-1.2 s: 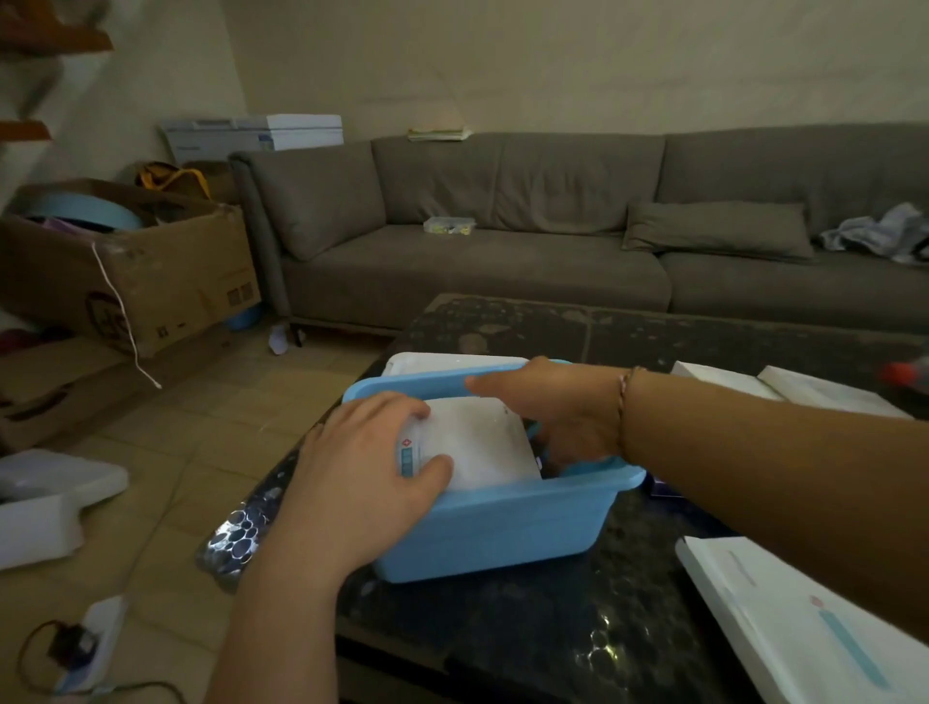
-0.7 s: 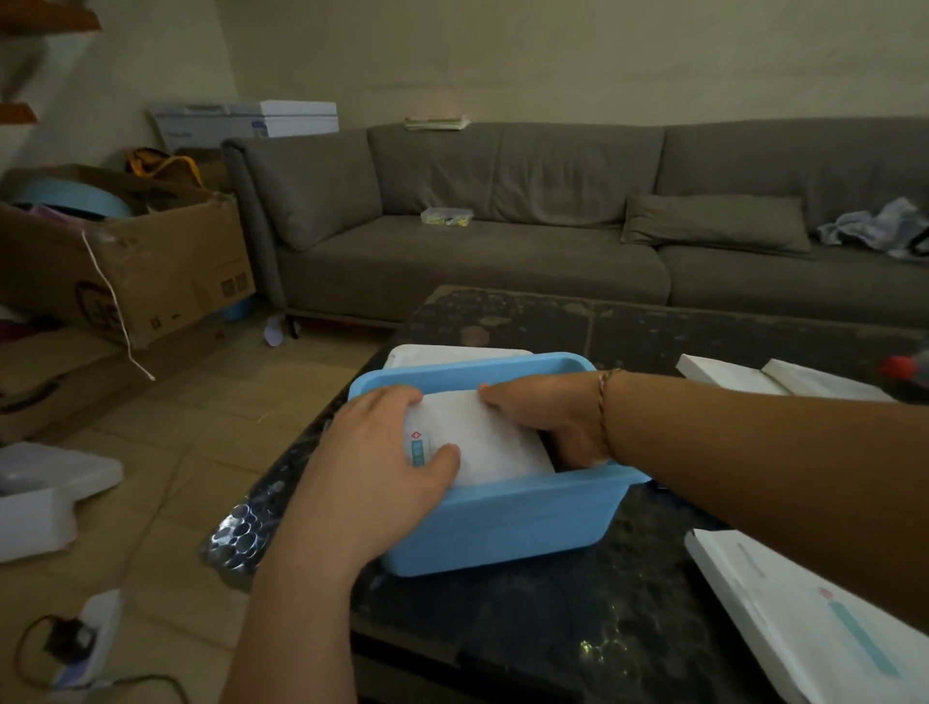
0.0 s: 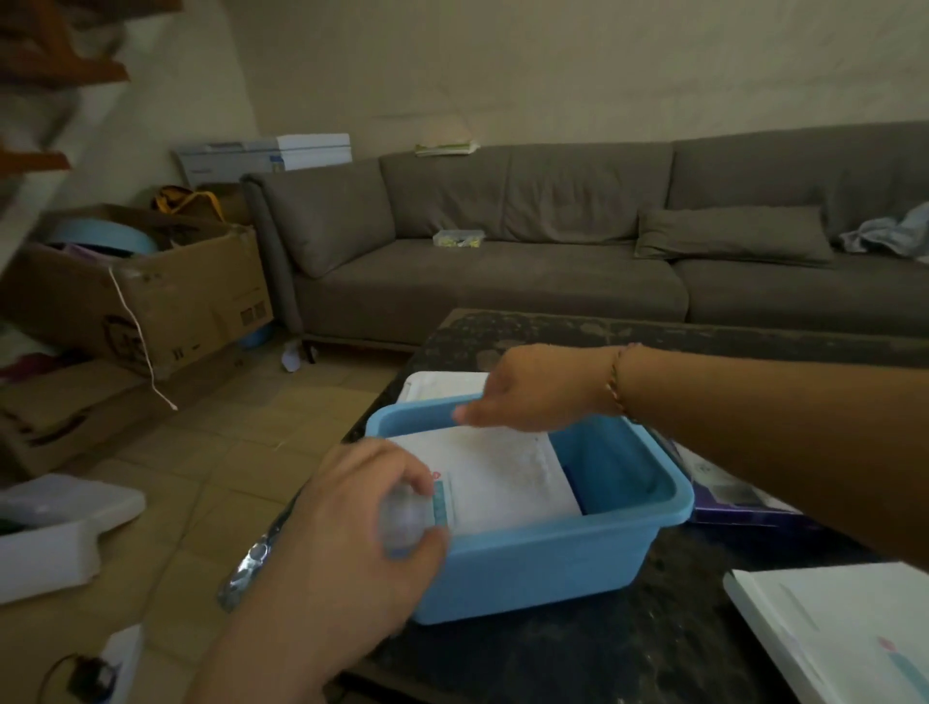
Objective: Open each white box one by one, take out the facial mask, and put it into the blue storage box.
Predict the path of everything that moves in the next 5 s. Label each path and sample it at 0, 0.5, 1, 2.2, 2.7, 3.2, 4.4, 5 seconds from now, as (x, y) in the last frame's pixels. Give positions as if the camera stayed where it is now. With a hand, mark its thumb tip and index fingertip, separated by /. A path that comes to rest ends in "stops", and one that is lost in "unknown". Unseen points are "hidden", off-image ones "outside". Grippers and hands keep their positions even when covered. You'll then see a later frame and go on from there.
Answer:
white facial mask box: (849, 639) (849, 639) (849, 639) outside outside outside outside outside
left hand: (454, 528)/(436, 490) (448, 574)/(431, 539) (457, 578)/(446, 510) outside (921, 541)/outside outside outside outside
right hand: (443, 409)/(500, 427) (391, 483)/(427, 486) (397, 488)/(423, 496) outside outside outside outside outside

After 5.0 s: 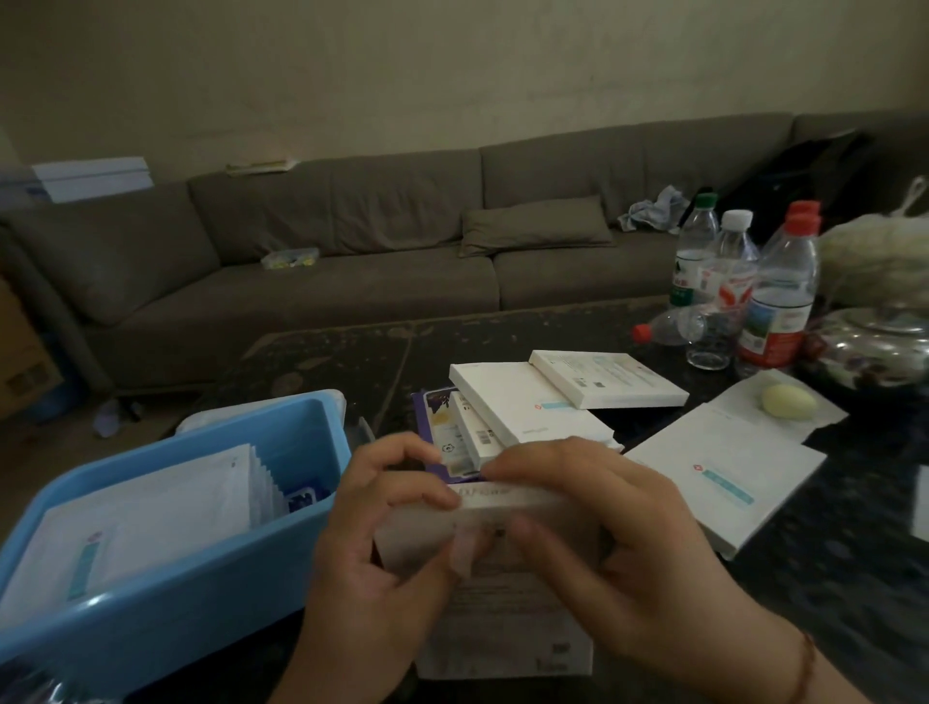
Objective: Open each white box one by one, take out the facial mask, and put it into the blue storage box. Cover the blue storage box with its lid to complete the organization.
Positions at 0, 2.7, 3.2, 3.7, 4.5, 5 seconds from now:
white facial mask box: (501, 584) (584, 515) stops
white lid with gray handle: (254, 409) (254, 409) (254, 409) (236, 373) (214, 490) (216, 491)
left hand: (496, 538)/(467, 497) outside (25, 444)/(73, 467) (98, 405)/(108, 405) (6, 551)/outside (37, 536)/(47, 545)

